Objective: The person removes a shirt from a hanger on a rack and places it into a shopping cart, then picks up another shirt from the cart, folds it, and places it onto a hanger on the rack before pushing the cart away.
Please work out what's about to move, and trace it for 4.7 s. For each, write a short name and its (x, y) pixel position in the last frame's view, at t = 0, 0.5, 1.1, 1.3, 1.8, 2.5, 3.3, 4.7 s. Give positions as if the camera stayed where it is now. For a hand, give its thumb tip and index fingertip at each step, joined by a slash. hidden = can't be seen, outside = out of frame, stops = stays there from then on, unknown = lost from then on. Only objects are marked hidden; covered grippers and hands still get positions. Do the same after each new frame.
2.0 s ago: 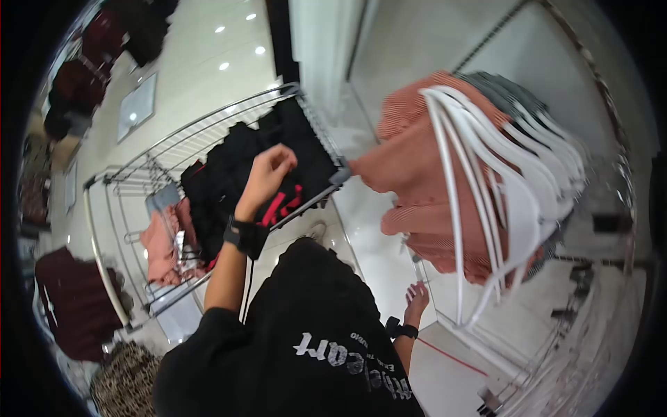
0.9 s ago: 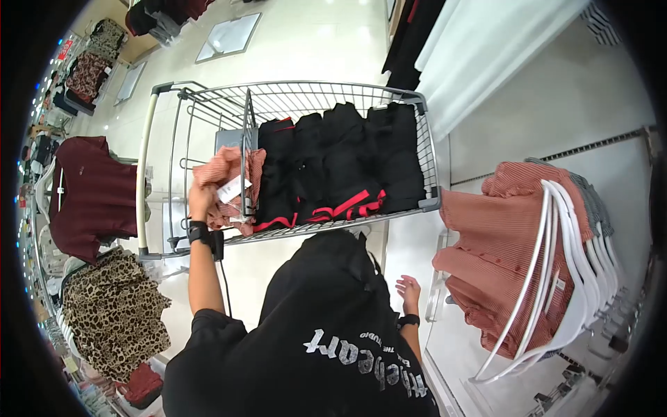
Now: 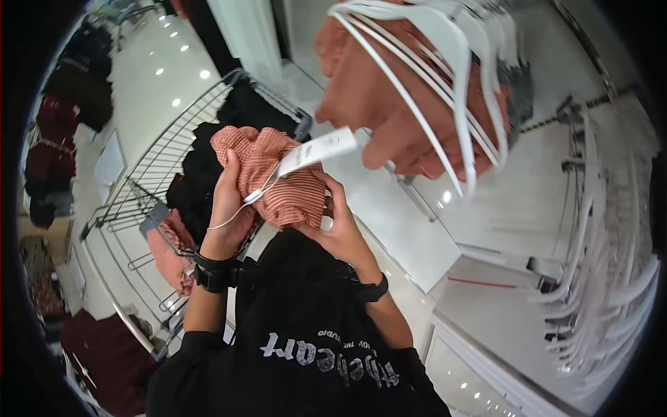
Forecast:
red gingham shirt: (273, 177) (312, 177) (329, 158) (376, 175) (397, 206) (355, 139) (329, 131) (314, 98)
left hand: (230, 148)/(262, 144) (241, 150)/(252, 136) (249, 144)/(249, 152) (287, 135)/(287, 123) (343, 172)/(352, 159) (301, 87)/(280, 97) (321, 75)/(289, 88) (334, 25)/(354, 47)
right hand: (298, 226)/(319, 174) (392, 202)/(389, 185) (407, 180)/(403, 154) (424, 179)/(414, 157) (445, 220)/(439, 197) (419, 191)/(410, 213) (375, 179)/(382, 181) (315, 180)/(323, 165)

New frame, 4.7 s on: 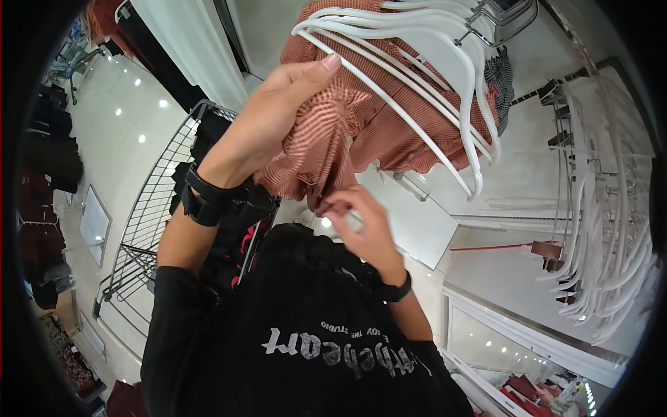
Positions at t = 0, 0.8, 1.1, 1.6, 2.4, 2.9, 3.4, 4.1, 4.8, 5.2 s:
red gingham shirt: (315, 144) (351, 153) (371, 164) (393, 204) (419, 219) (406, 213) (417, 179) (422, 131) (422, 138) (420, 136)
left hand: (327, 61)/(351, 81) (347, 66)/(357, 76) (386, 94)/(387, 107) (398, 237)/(406, 182) (366, 187)/(366, 181) (356, 163)/(363, 162) (392, 118)/(402, 118) (386, 77)/(395, 79) (394, 87)/(404, 88) (396, 95)/(405, 96)
right hand: (329, 219)/(333, 203) (347, 192)/(367, 165) (352, 187)/(378, 168) (410, 195)/(419, 207) (469, 220)/(475, 226) (451, 229)/(460, 219) (489, 176)/(489, 171) (506, 129)/(510, 125) (510, 141)/(512, 138) (510, 153)/(511, 148)

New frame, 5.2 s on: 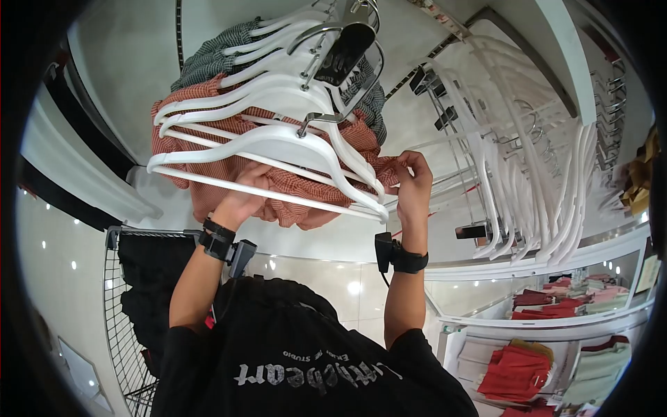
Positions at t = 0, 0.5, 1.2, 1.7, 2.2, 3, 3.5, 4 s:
red gingham shirt: (307, 193) (303, 204) (257, 169) (247, 168) (246, 178) (234, 188) (224, 179) (258, 182)
white hanger: (287, 89) (287, 89) (281, 75) (271, 74) (272, 82) (264, 83) (268, 87) (271, 91)
left hand: (269, 163)/(279, 157) (250, 157)/(258, 153) (166, 135)/(179, 126) (144, 120)/(143, 99) (140, 118)/(145, 96) (106, 125)/(110, 110) (106, 120)/(115, 103) (187, 89)/(198, 79)
right hand: (398, 163)/(398, 158) (391, 157)/(390, 153) (329, 88)/(333, 79) (314, 65)/(312, 45) (313, 77)/(315, 51) (321, 138)/(305, 115) (334, 141)/(326, 127) (373, 167)/(366, 155)

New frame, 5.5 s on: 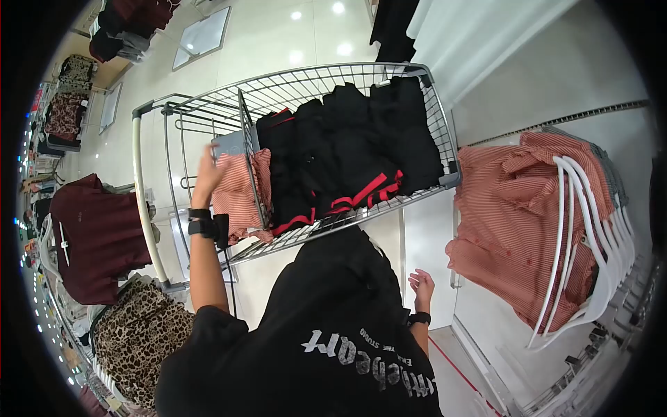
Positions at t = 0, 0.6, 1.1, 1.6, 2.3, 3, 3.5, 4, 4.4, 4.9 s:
red gingham shirt: (240, 193) (235, 195) (319, 328) (472, 368) (488, 312) (501, 334) (496, 339) (496, 305) (505, 287) (484, 316)
left hand: (228, 160)/(217, 144) (199, 190)/(201, 193) (257, 325)/(270, 272) outside/(490, 413) (488, 286)/(490, 288) (478, 272)/(487, 269) (462, 279)/(463, 274) (506, 279)/(509, 282) (523, 245)/(530, 256) (453, 319)/(483, 309)
right hand: (420, 276)/(417, 270) (407, 268)/(402, 264) (428, 269)/(435, 251) (450, 321)/(465, 310) (497, 322)/(509, 314) (512, 351)/(518, 329) (500, 397)/(523, 360) (444, 319)/(475, 296) (476, 308)/(478, 299) (475, 321)/(483, 312)

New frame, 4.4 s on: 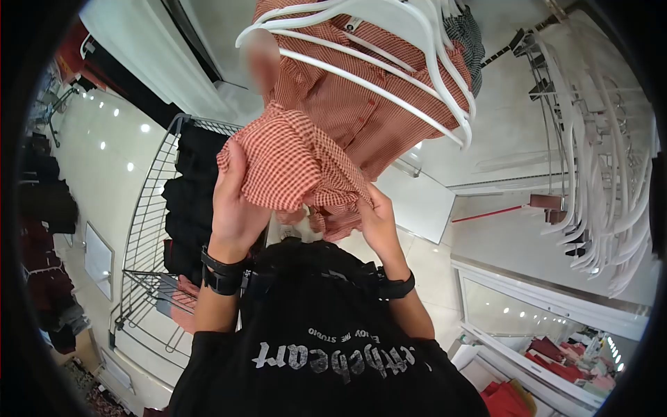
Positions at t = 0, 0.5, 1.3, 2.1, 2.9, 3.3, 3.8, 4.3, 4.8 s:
red gingham shirt: (297, 167) (333, 202) (375, 199) (394, 161) (388, 110) (378, 101) (351, 70) (338, 46) (314, 42)
white hanger: (412, 8) (412, 8) (412, 8) (412, 8) (412, 8) (412, 8) outside outside outside
left hand: (229, 143)/(267, 127) (338, 231)/(349, 191) (328, 163)/(326, 156) (370, 120)/(366, 118) (379, 81)/(374, 74) (360, 64)/(363, 63) (283, 47)/(284, 42) (239, 26)/(227, 12) (222, 24)/(217, 5)
right hand: (356, 194)/(348, 188) (340, 213)/(343, 196) (437, 227)/(435, 207) (468, 170)/(471, 153) (478, 125)/(475, 111) (484, 96)/(474, 76) (448, 21)/(432, 7) outside (421, 5)/outside

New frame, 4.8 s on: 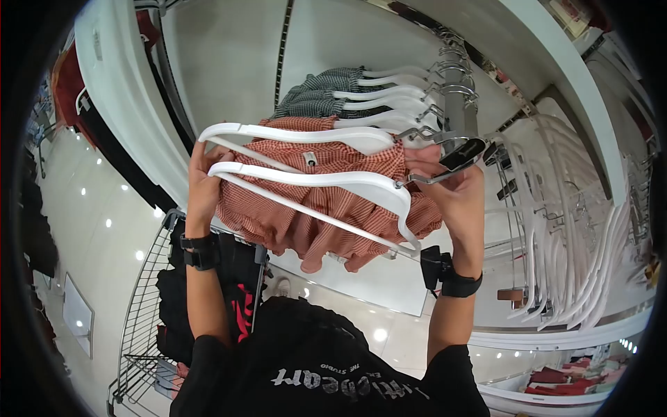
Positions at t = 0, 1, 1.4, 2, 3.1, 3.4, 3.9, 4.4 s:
red gingham shirt: (323, 203) (323, 204) (315, 212) (302, 220) (341, 228) (325, 221) (321, 233) (340, 229)
white hanger: (360, 139) (355, 151) (362, 155) (369, 156) (388, 167) (382, 159) (390, 170) (392, 170)
left hand: (228, 154)/(221, 128) (209, 166)/(234, 140) (217, 166)/(218, 145) (209, 192)/(218, 176) (277, 220)/(277, 207) (244, 197)/(246, 186) (251, 206)/(249, 200) (320, 228)/(324, 232)
right hand: (417, 172)/(420, 155) (393, 172)/(400, 154) (398, 170)/(403, 158) (401, 167)/(409, 156) (423, 176)/(426, 156) (413, 172)/(416, 157) (431, 172)/(435, 155) (426, 175)/(433, 159)

